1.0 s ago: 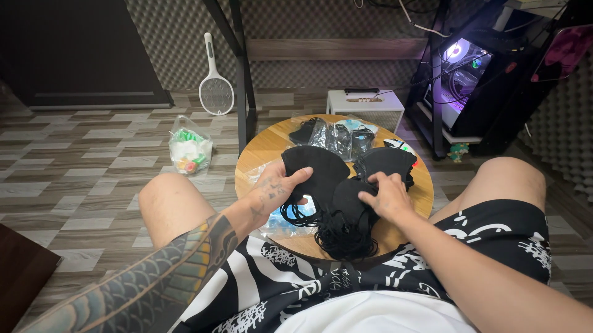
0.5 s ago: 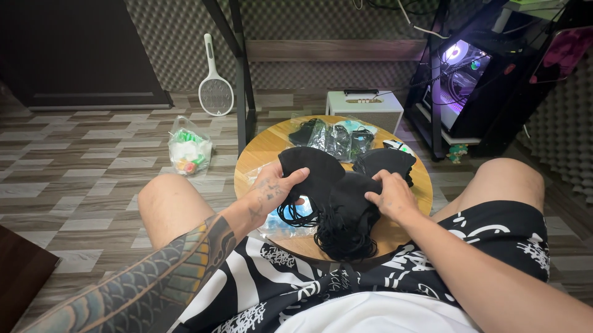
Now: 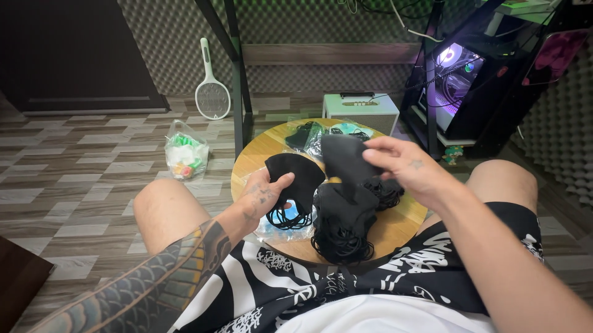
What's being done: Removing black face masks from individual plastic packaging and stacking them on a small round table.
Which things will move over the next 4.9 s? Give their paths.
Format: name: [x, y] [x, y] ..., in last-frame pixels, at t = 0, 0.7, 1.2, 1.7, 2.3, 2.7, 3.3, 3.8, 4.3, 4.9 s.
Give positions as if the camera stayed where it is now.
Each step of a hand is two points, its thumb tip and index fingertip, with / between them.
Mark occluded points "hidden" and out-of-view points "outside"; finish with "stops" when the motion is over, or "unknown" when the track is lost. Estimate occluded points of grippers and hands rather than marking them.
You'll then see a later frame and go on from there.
stack of black face masks: [296, 179] [311, 179] [323, 173] [327, 174] [311, 172] [311, 174] [305, 175] [296, 179] [310, 179] [327, 179]
black face mask: [347, 160] [326, 175] [331, 169] [332, 171] hidden hidden hidden hidden hidden hidden
black face mask: hidden hidden hidden hidden [347, 203] [347, 203] [346, 199] [340, 161] [325, 175] [330, 177]
left hand: [296, 173]/[295, 181] [304, 144]/[326, 173] [324, 151]/[329, 168] [331, 158]/[332, 169] [305, 153]/[306, 159] [305, 157]/[307, 161] [298, 159]/[299, 165] [290, 163]/[291, 169] [309, 154]/[319, 171] [318, 151]/[319, 158]
right hand: [365, 156]/[360, 148] [345, 171]/[344, 159] [355, 139]/[343, 141] [362, 142]/[348, 146] [357, 177]/[360, 173] [359, 205]/[367, 191] [365, 200]/[370, 190] [361, 157]/[361, 149] [346, 162]/[346, 152] [344, 154]/[337, 151]

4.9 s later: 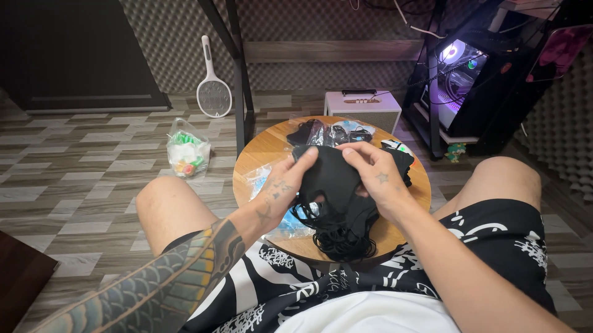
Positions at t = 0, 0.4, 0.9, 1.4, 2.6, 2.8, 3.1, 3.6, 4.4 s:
stack of black face masks: [329, 176] [335, 176] [319, 168] [302, 167] [311, 173] [315, 171] [325, 168] [344, 167] [344, 168]
black face mask: hidden hidden [354, 202] [346, 200] [325, 165] [329, 163] [331, 164] hidden hidden
left hand: [319, 147]/[320, 155] [304, 144]/[315, 143] [318, 165]/[314, 171] [299, 162]/[299, 166] [328, 170]/[323, 174] [312, 142]/[327, 165] [323, 149]/[327, 165] [316, 128]/[317, 123] [327, 147]/[327, 143]
right hand: [346, 151]/[339, 148] [356, 155]/[346, 151] [367, 159]/[359, 165] [367, 205]/[374, 195] [354, 155]/[354, 148] [356, 155]/[354, 148] [352, 145]/[353, 145] [367, 143]/[360, 139] [367, 131]/[355, 136]

